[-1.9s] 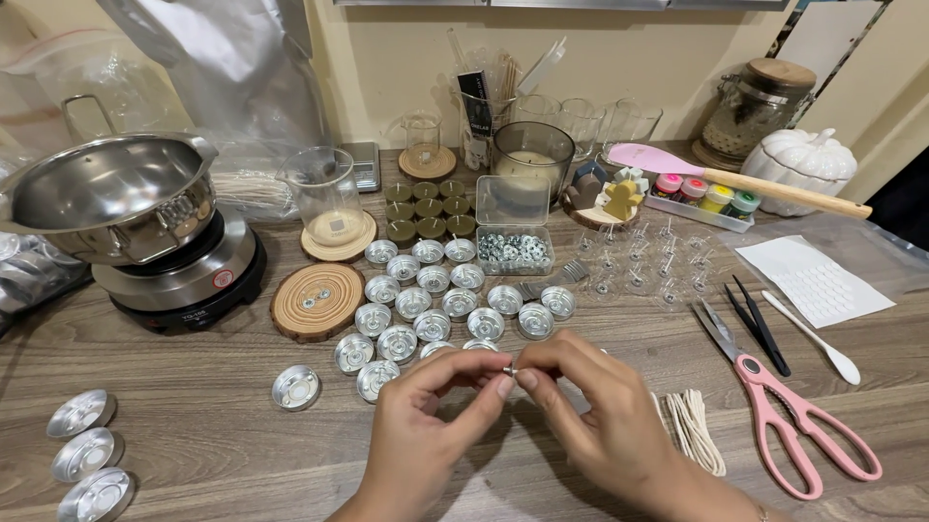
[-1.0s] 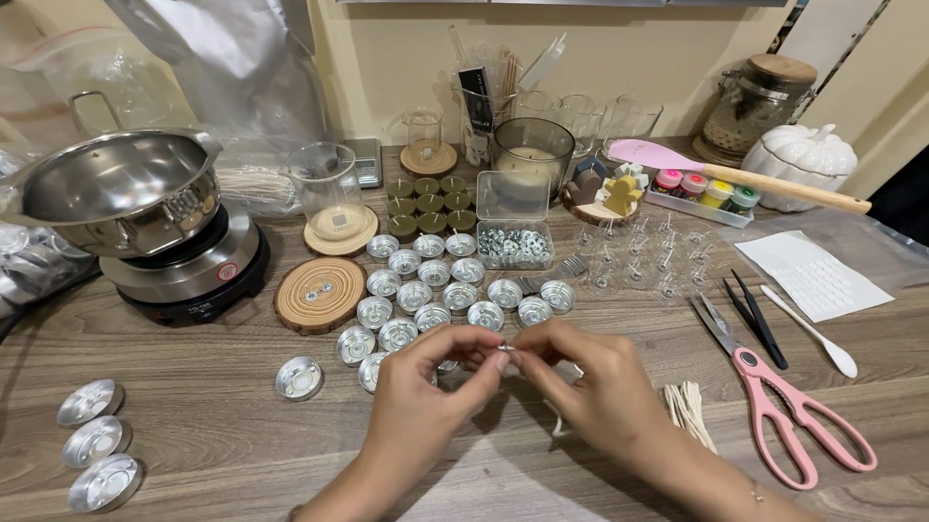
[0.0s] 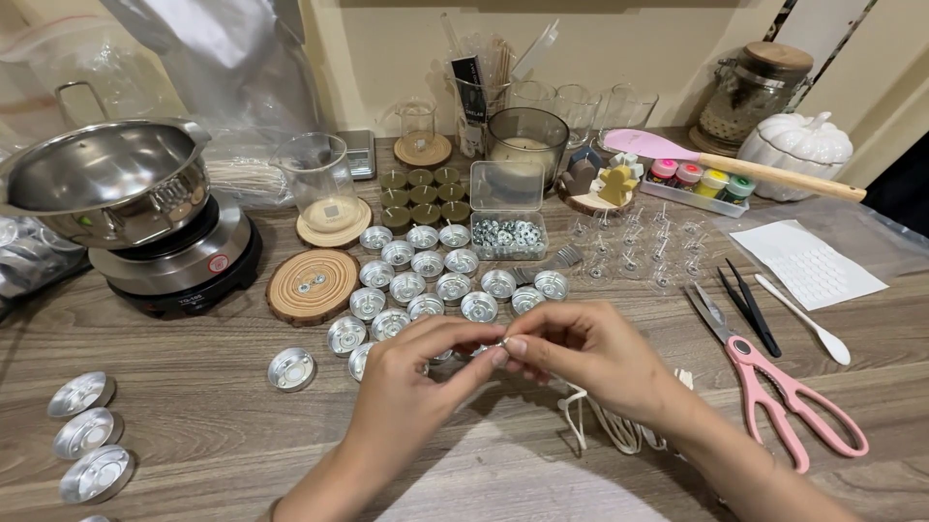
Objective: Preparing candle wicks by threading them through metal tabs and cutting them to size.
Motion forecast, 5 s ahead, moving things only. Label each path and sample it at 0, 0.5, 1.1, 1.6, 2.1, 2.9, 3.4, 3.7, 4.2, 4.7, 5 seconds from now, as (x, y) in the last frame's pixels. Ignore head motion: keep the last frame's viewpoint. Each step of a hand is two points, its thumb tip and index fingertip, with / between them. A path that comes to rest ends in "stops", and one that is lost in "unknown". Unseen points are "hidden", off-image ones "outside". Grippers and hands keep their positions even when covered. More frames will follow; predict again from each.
bundle of white wick string: (639, 423) (670, 381) (670, 382) (664, 383) (668, 383) stops
small metal wick tab: (501, 344) (500, 333) (503, 342) (499, 339) (502, 339) (499, 345) (498, 357) (498, 361) (517, 332) (497, 341) (503, 342)
left hand: (498, 358)/(501, 334) (493, 352)/(499, 324) (497, 360)/(499, 330) (493, 359)/(497, 326) (493, 358)/(496, 337) (489, 357)/(490, 350) (493, 368)/(491, 367) (497, 375)/(493, 376) (466, 331)/(487, 356) (494, 359)/(497, 336) (493, 358)/(497, 334)
right hand: (520, 348)/(503, 349) (515, 348)/(509, 340) (519, 345)/(511, 335) (515, 351)/(512, 329) (518, 348)/(518, 334) (513, 355)/(509, 337) (512, 370)/(503, 343) (517, 370)/(511, 345) (525, 348)/(518, 325) (514, 357)/(519, 312) (525, 350)/(518, 332)

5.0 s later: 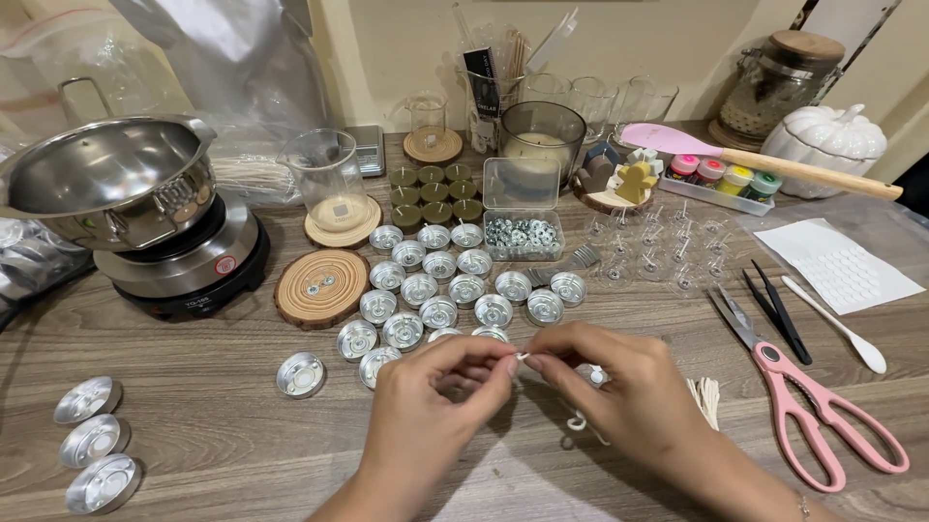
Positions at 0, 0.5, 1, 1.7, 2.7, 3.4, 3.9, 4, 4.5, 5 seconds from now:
bundle of white wick string: (703, 400) (700, 398) (701, 396) (697, 400) (700, 400) (694, 414) (693, 423) (649, 453) (650, 456) (702, 419)
small metal wick tab: (518, 355) (516, 353) (521, 361) (515, 355) (514, 363) (500, 359) (505, 367) (499, 362) (506, 359) (516, 354)
left hand: (508, 373)/(512, 347) (509, 375)/(514, 340) (513, 379)/(510, 351) (503, 377)/(506, 348) (504, 378)/(506, 359) (498, 376)/(498, 371) (504, 376)/(501, 375) (500, 374)/(498, 371) (495, 377)/(496, 355) (501, 380)/(491, 337)
right hand: (542, 364)/(534, 345) (542, 370)/(540, 351) (538, 363)/(528, 356) (531, 369)/(526, 354) (530, 371)/(520, 363) (518, 381)/(510, 363) (526, 371)/(517, 350) (532, 362)/(524, 342) (534, 367)/(518, 331) (530, 368)/(524, 326)

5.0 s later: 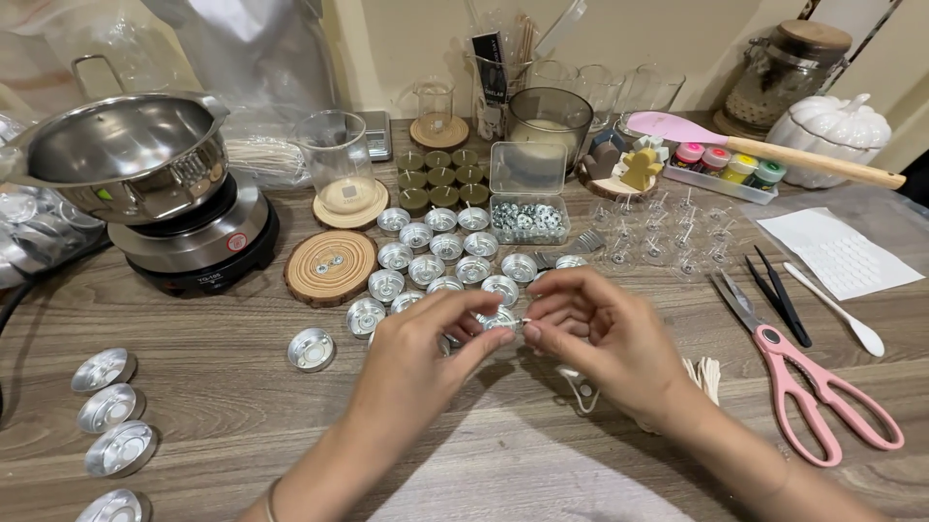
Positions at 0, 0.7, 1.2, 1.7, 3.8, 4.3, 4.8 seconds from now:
pink-handled scissors: (787, 362) (787, 362) (787, 362) (787, 362) (587, 435) (576, 430) (566, 435)
bundle of white wick string: (698, 380) (695, 384) (696, 379) (700, 375) (671, 389) stops
left hand: (507, 343)/(498, 303) (503, 336)/(503, 323) (504, 337)/(508, 314) (506, 340)/(509, 320) (515, 340)/(520, 327) stops
right hand: (535, 334)/(529, 296) (529, 336)/(521, 322) (528, 330)/(521, 320) (534, 337)/(525, 326) (597, 497)/(568, 466) (588, 489)/(567, 457) (580, 498)/(550, 470)

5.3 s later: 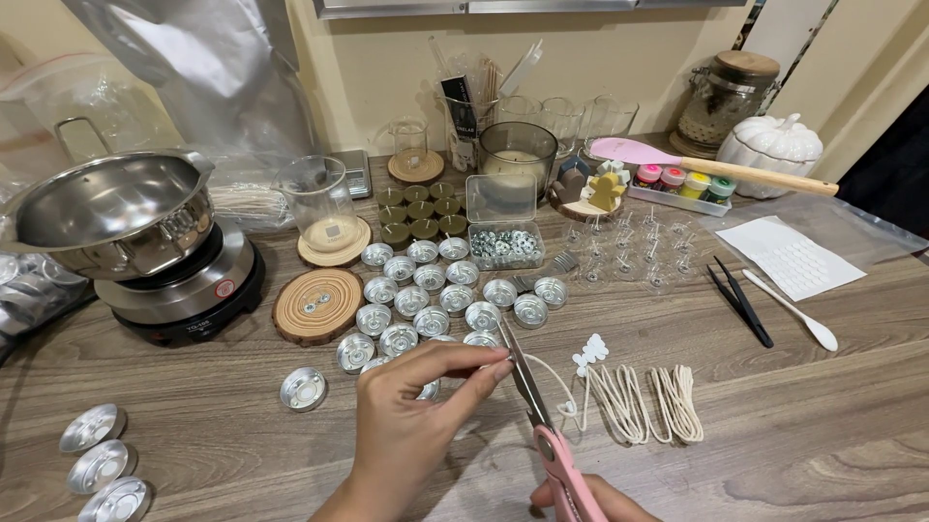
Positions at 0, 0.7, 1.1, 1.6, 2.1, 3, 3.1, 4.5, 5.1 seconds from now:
pink-handled scissors: (550, 449) (543, 445) (551, 436) (549, 410) (551, 392) (549, 391) (549, 391) (531, 402) (528, 409)
small metal wick tab: (511, 358) (507, 357) (505, 355) (516, 334) (522, 322) (522, 325) (522, 326) (497, 336) (487, 332)
metal tab with short wick: (309, 307) (309, 307) (309, 307) (309, 307) (328, 299) (368, 281) (367, 281) (291, 312) (291, 312)
left hand: (496, 373)/(501, 359) (491, 369)/(494, 360) (492, 370)/(496, 359) (495, 366)/(492, 324) (288, 320)/(289, 284) (358, 296)/(361, 283) (360, 297)/(363, 281) (433, 335)/(424, 301) (469, 358)/(475, 331)
right hand: (566, 520)/(549, 480) (560, 507)/(543, 473) (561, 491)/(547, 461) (562, 468)/(549, 441) (562, 439)/(548, 422) (559, 442)/(543, 400) (559, 446)/(541, 403) (540, 458)/(533, 427) (534, 467)/(530, 436)

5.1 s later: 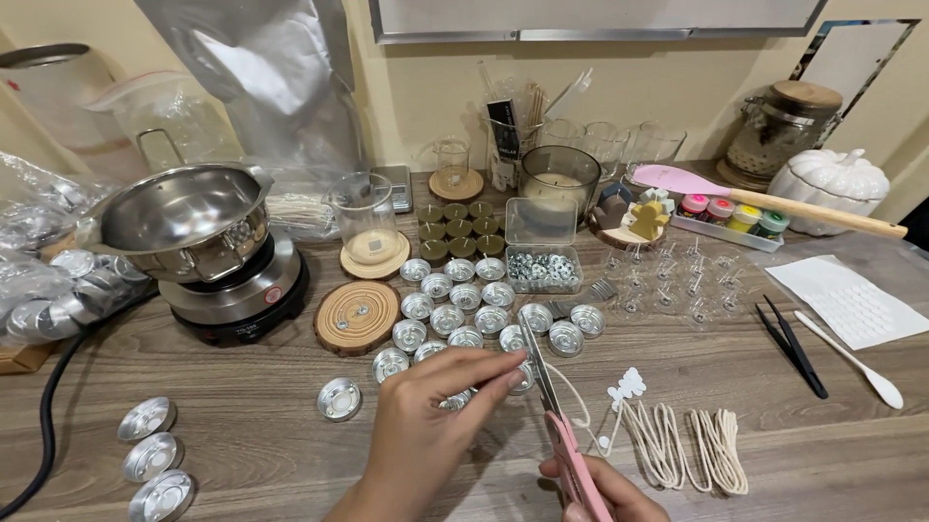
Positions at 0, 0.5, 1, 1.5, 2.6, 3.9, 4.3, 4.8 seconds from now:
pink-handled scissors: (562, 436) (559, 437) (552, 438) (549, 437) hidden (622, 416) (763, 405) (765, 405)
small metal wick tab: (530, 358) (527, 358) (524, 363) (523, 366) hidden (366, 305) stops
left hand: (511, 384)/(518, 356) (509, 386)/(516, 365) (509, 384)/(514, 368) (508, 385)/(511, 373) (330, 301)/(329, 292) (335, 298)/(340, 270) (494, 293)/(495, 290) (521, 243)/(523, 233)

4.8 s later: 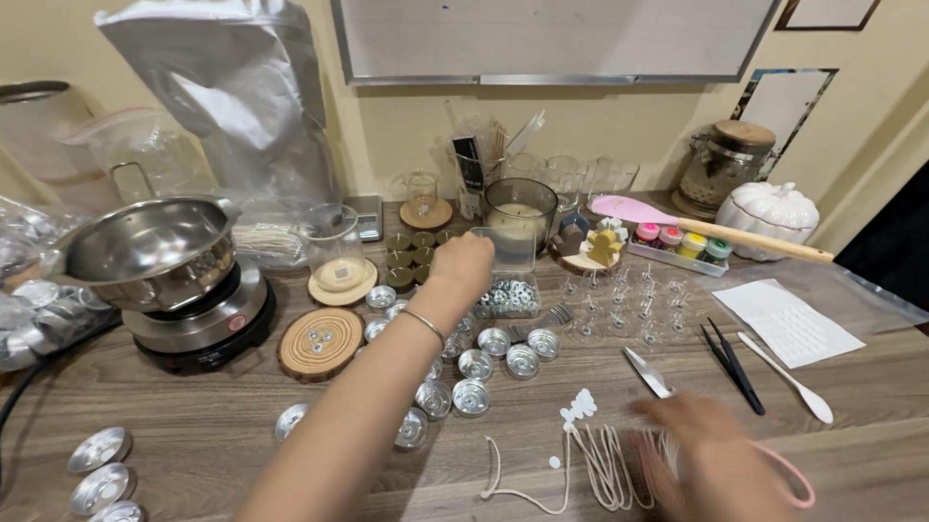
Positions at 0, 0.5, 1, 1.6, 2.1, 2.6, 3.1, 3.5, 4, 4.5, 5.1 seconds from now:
bundle of white wick string: (610, 467) (624, 462) (629, 463) (618, 469) (617, 466) (621, 464) (623, 473) (631, 463) (628, 470) (619, 470) (626, 470)
small metal wick tab: hidden hidden (448, 346) (456, 399) (448, 405) (453, 400) (461, 405) (463, 407) (465, 409) (463, 409) (472, 398)
left hand: (473, 276)/(475, 267) (474, 280)/(480, 275) (436, 344)/(442, 345) (443, 406)/(445, 394) (438, 410)/(432, 403) (447, 417)/(453, 385) (448, 418)/(450, 402) (452, 432)/(454, 409) (455, 417)/(458, 414) (441, 411)/(463, 378) (448, 412)/(460, 393)
right hand: (638, 445)/(639, 416) (492, 461)/(497, 448) (492, 446)/(500, 445) (474, 400)/(475, 379) (472, 414)/(476, 380) (470, 403)/(466, 391) (470, 410)/(473, 399) (474, 418)/(480, 425) (476, 418)/(473, 406) (477, 420)/(475, 402) (484, 407)/(484, 394)

